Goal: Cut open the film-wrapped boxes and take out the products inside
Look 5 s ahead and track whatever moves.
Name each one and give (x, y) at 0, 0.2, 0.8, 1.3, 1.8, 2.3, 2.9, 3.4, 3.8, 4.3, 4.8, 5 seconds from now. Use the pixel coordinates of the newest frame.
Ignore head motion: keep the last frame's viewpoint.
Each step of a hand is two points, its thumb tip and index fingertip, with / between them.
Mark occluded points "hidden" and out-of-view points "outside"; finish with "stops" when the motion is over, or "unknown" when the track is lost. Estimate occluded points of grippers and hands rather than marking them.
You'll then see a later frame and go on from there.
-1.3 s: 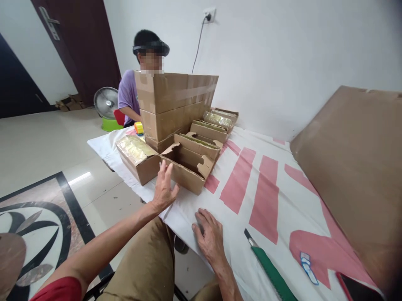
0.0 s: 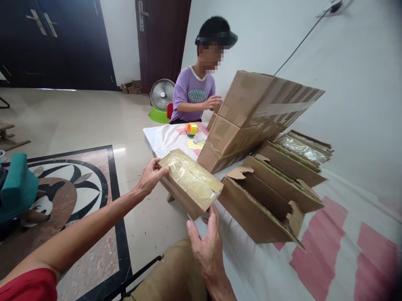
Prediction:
cardboard box with yellowish film top: (190, 184) (206, 216) outside outside outside outside outside outside outside outside outside outside
left hand: (170, 167)/(166, 161) (181, 195)/(176, 186) (245, 247)/(240, 237) (253, 226)/(242, 192) (250, 227)/(236, 196) (269, 273)/(260, 246) (289, 294)/(280, 259) outside/(301, 280) outside/(293, 282) outside/(291, 281) outside/(285, 280) outside/(284, 278)
right hand: (193, 220)/(209, 199) (213, 271)/(233, 245) outside outside outside outside outside unknown

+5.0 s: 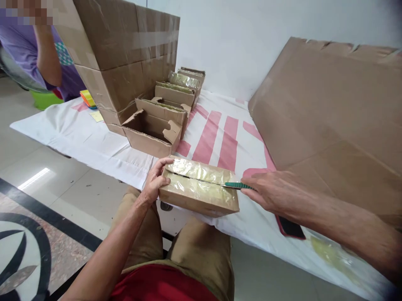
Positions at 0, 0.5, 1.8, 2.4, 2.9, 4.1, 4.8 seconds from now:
cardboard box with yellowish film top: (200, 187) (198, 186) (196, 195) (200, 190) (227, 163) stops
green utility knife: (237, 186) (275, 191) hidden (250, 213) stops
light blue wet wipes pack: hidden hidden (194, 185) (194, 185) (193, 184) (273, 189) (219, 188)
left hand: (166, 180)/(171, 162) (170, 175)/(170, 155) (170, 195)/(160, 195) (168, 195)/(162, 195) (173, 198)/(159, 175) (193, 173)/(183, 154) (190, 191)/(185, 153)
right hand: (239, 184)/(251, 190) (279, 198)/(268, 192) (224, 199)/(211, 186) (200, 191)/(188, 180) (192, 194)/(185, 174) (280, 183)/(283, 155) (271, 229)/(267, 161)

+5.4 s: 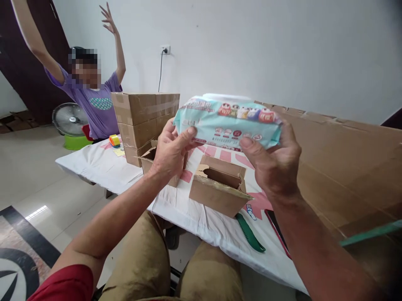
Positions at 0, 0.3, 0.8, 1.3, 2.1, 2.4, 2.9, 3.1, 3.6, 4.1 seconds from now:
light blue wet wipes pack: (227, 122) (229, 109) (211, 111) (161, 186) (154, 183) stops
left hand: (199, 126)/(188, 118) (197, 109)/(189, 103) (181, 114)/(175, 105) (144, 189)/(143, 182) (142, 188)/(139, 179) (144, 185)/(142, 179) (157, 193)/(149, 178) (159, 192)/(150, 177) (158, 192)/(147, 178) (158, 193)/(146, 179)
right hand: (241, 137)/(259, 112) (240, 124)/(260, 100) (222, 125)/(238, 98) (170, 199)/(181, 177) (166, 196)/(168, 190) (165, 199)/(165, 189) (165, 198)/(164, 190) (163, 200)/(164, 189) (167, 196)/(166, 188) (170, 182)/(174, 173)

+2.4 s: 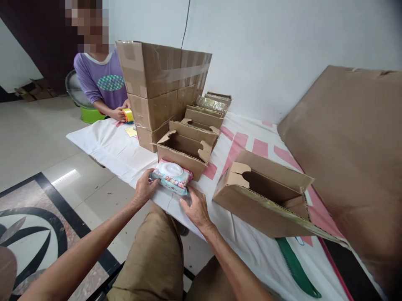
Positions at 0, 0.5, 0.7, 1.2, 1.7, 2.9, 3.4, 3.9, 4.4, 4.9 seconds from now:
light blue wet wipes pack: (171, 176) (175, 177) (174, 176) (173, 176) (172, 175) (171, 175) (175, 171) (181, 166) (181, 164) (181, 161)
left hand: (158, 179)/(156, 170) (174, 190)/(165, 173) (176, 189)/(166, 171) (175, 189)/(163, 172) (174, 189)/(161, 172) (174, 189)/(161, 172) (174, 185)/(163, 168) (180, 177)/(169, 162) (182, 176)/(170, 160) (183, 173)/(172, 157)
right hand: (183, 198)/(183, 186) (183, 198)/(182, 187) (180, 199)/(181, 185) (186, 196)/(185, 185) (190, 178)/(195, 167) (189, 185)/(192, 173) (184, 184)/(191, 171) (186, 182)/(193, 171) (188, 182)/(193, 171) (189, 182)/(193, 172)

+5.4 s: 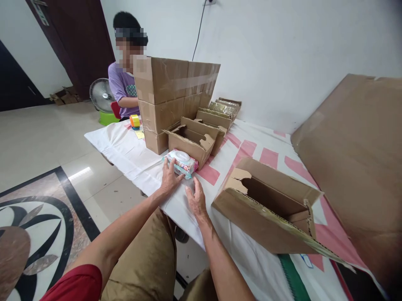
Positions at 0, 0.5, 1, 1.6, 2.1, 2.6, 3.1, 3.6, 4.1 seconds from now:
cardboard box with yellowish film top: (269, 207) (269, 207) (269, 207) (267, 211) (249, 219) (169, 172) (169, 170) (168, 167) (168, 167)
left hand: (182, 176)/(175, 159) (179, 175)/(172, 159) (195, 198)/(194, 178) (239, 198)/(233, 188) (212, 205)/(206, 189) (143, 164)/(141, 162) (160, 192)/(144, 180) (168, 197)/(155, 181) (169, 193)/(155, 177)
right hand: (187, 187)/(192, 176) (187, 186)/(190, 177) (219, 260)/(208, 249) (292, 241)/(301, 223) (257, 252)/(264, 238) (179, 201)/(192, 185) (180, 207)/(188, 191) (178, 211)/(185, 191) (178, 211)/(183, 191)

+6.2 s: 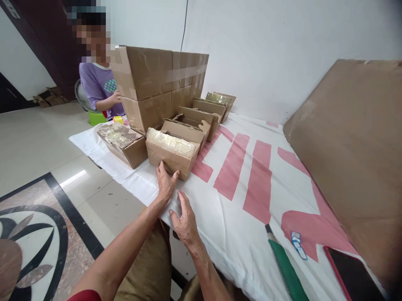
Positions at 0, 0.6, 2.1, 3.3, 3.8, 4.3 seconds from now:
taped box with corrugated top: (122, 144) (122, 144) (122, 144) (162, 181) (168, 183) (221, 211)
left hand: (177, 172)/(163, 160) (179, 168)/(166, 158) (152, 168)/(147, 153) (183, 206)/(178, 189) (140, 172)/(143, 169) (182, 208)/(183, 198)
right hand: (172, 211)/(177, 191) (173, 211)/(176, 192) (175, 207)/(175, 195) (188, 214)/(191, 197) (180, 215)/(194, 194) (251, 237)/(246, 223)

